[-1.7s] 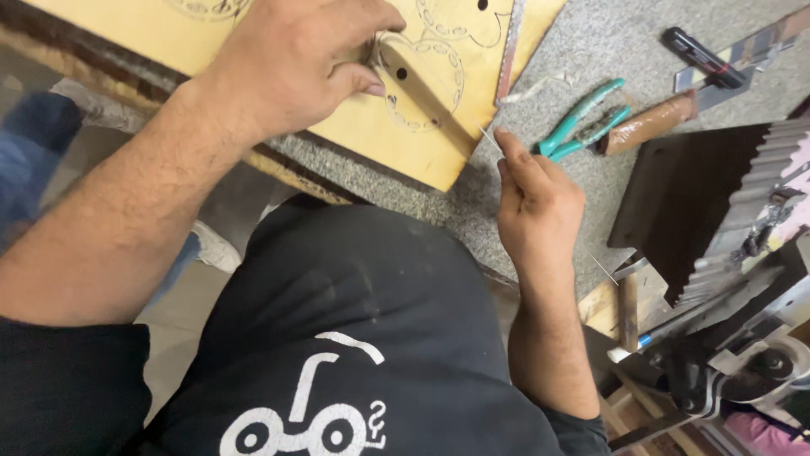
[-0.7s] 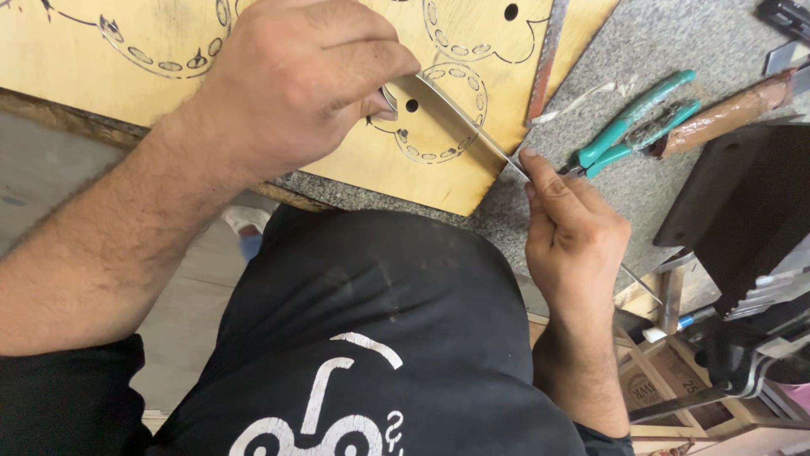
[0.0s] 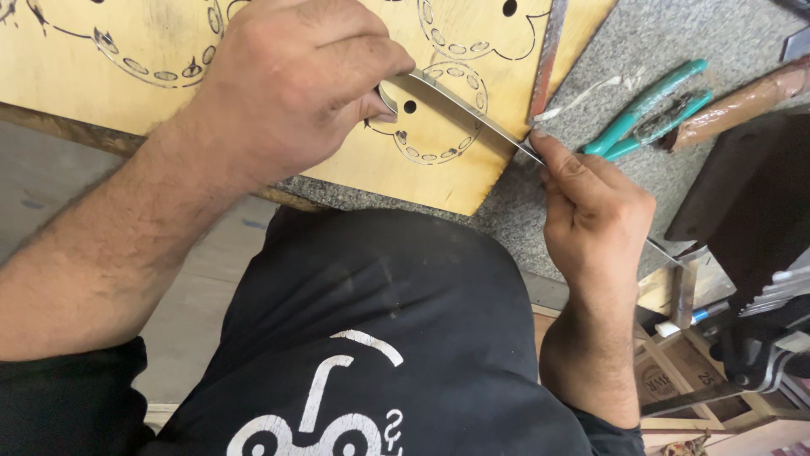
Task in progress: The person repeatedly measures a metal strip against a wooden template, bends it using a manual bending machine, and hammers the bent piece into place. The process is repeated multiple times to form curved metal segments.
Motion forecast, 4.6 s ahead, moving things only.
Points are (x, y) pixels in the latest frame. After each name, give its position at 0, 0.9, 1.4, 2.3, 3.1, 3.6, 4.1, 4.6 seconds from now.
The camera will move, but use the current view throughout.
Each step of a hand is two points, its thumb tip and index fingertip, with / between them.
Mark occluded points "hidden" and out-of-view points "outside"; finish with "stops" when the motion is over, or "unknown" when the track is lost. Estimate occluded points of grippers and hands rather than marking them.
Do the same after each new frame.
curved metal strip: (475, 114) (467, 112) (498, 123) (505, 128) (484, 125) (481, 121) (484, 119) (490, 131)
hacksaw blade with string: (547, 61) (547, 61) (547, 61) (593, 203) (404, 182) (404, 176) (407, 172) hidden
left hand: (385, 115)/(391, 69) (383, 100)/(398, 66) (392, 94)/(417, 64) (396, 95)/(426, 72) (379, 91)/(404, 80) (384, 92)/(404, 78) (385, 94)/(408, 77) (403, 98)/(410, 60)
right hand: (549, 169)/(538, 136) (536, 164)/(525, 137) (623, 98)/(673, 48) (591, 190)/(594, 175) (426, 136)/(412, 135) (424, 129)/(411, 124) (433, 133)/(423, 128) unknown

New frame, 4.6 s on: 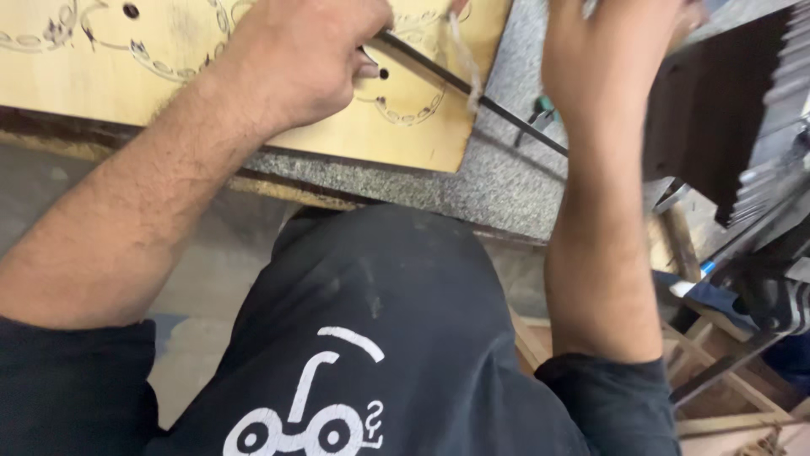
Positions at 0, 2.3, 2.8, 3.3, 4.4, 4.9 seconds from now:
curved metal strip: (456, 82) hidden hidden hidden (394, 72) (411, 63)

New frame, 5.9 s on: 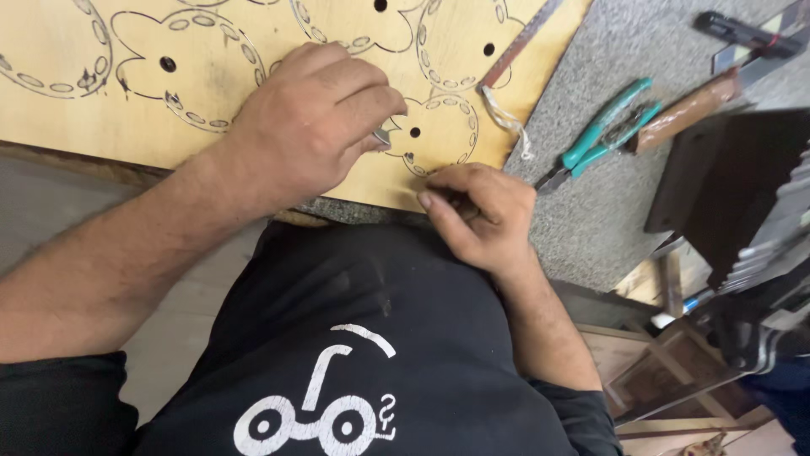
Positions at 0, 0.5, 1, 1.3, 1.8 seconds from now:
curved metal strip: (383, 132) (387, 143) (396, 142) (404, 142) (406, 145)
left hand: (381, 147)/(397, 110) (381, 150)/(403, 123) (395, 148)/(411, 121) (393, 149)/(416, 122) (388, 146)/(416, 128)
right hand: (428, 192)/(436, 178) (433, 196)/(443, 184) (436, 190)/(445, 177) (433, 187)/(444, 172) (409, 186)/(422, 160)

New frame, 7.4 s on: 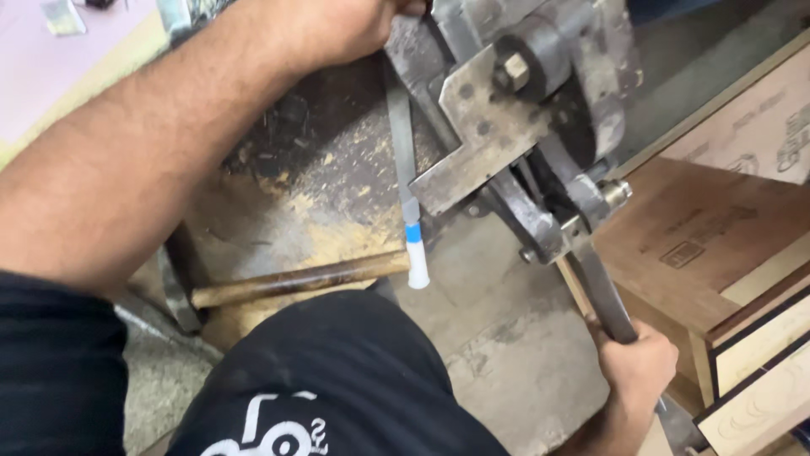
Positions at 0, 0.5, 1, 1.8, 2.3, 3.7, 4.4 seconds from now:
steel bending machine lever: (610, 304) (608, 287) (581, 262) (498, 143) stops
right hand: (587, 307)/(608, 318) (584, 298)/(609, 304) (559, 279)/(607, 247) outside outside outside outside

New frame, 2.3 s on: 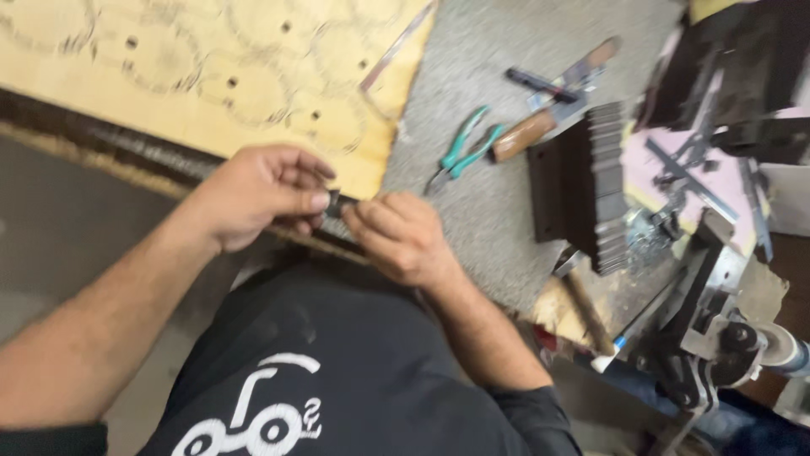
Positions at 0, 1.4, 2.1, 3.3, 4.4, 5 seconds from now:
curved metal strip: (337, 203) (320, 104) (321, 107) (348, 124) (608, 354) (690, 382)
wooden-handled hammer: (585, 304) (585, 304) (585, 304) (585, 304) (576, 317) outside
left hand: (322, 195)/(331, 179) (317, 117)/(327, 86) (319, 119)/(325, 88) (331, 122)/(341, 93) (603, 366)/(611, 341) (678, 386)/(699, 376)
right hand: (354, 223)/(346, 207) (358, 149)/(363, 132) (360, 149)/(368, 135) (365, 147)/(371, 133) (588, 340)/(609, 336) outside

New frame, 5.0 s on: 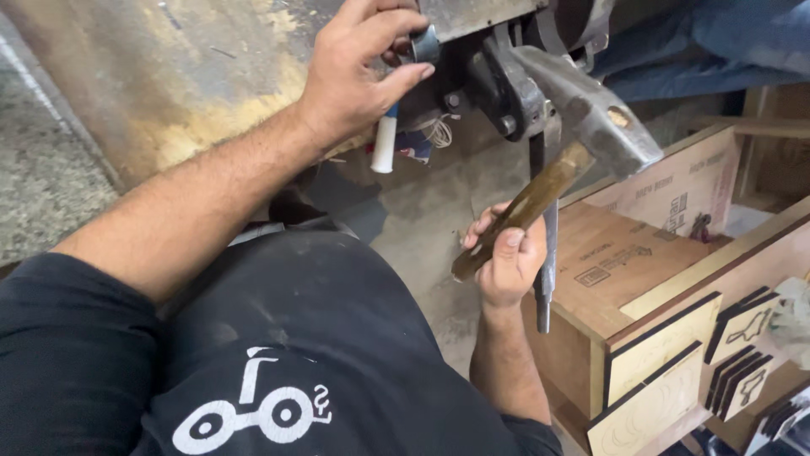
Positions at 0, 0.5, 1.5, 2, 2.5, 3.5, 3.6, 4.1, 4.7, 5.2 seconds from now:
curved metal strip: (424, 44) hidden hidden hidden hidden outside outside outside outside outside
wooden-handled hammer: (554, 180) (523, 153) (507, 126) (506, 129) (494, 157) (309, 71) stops
right hand: (513, 232)/(500, 207) (478, 212)/(530, 164) (475, 200)/(524, 151) (474, 196)/(520, 150) (457, 222)/(508, 168) outside outside outside outside outside

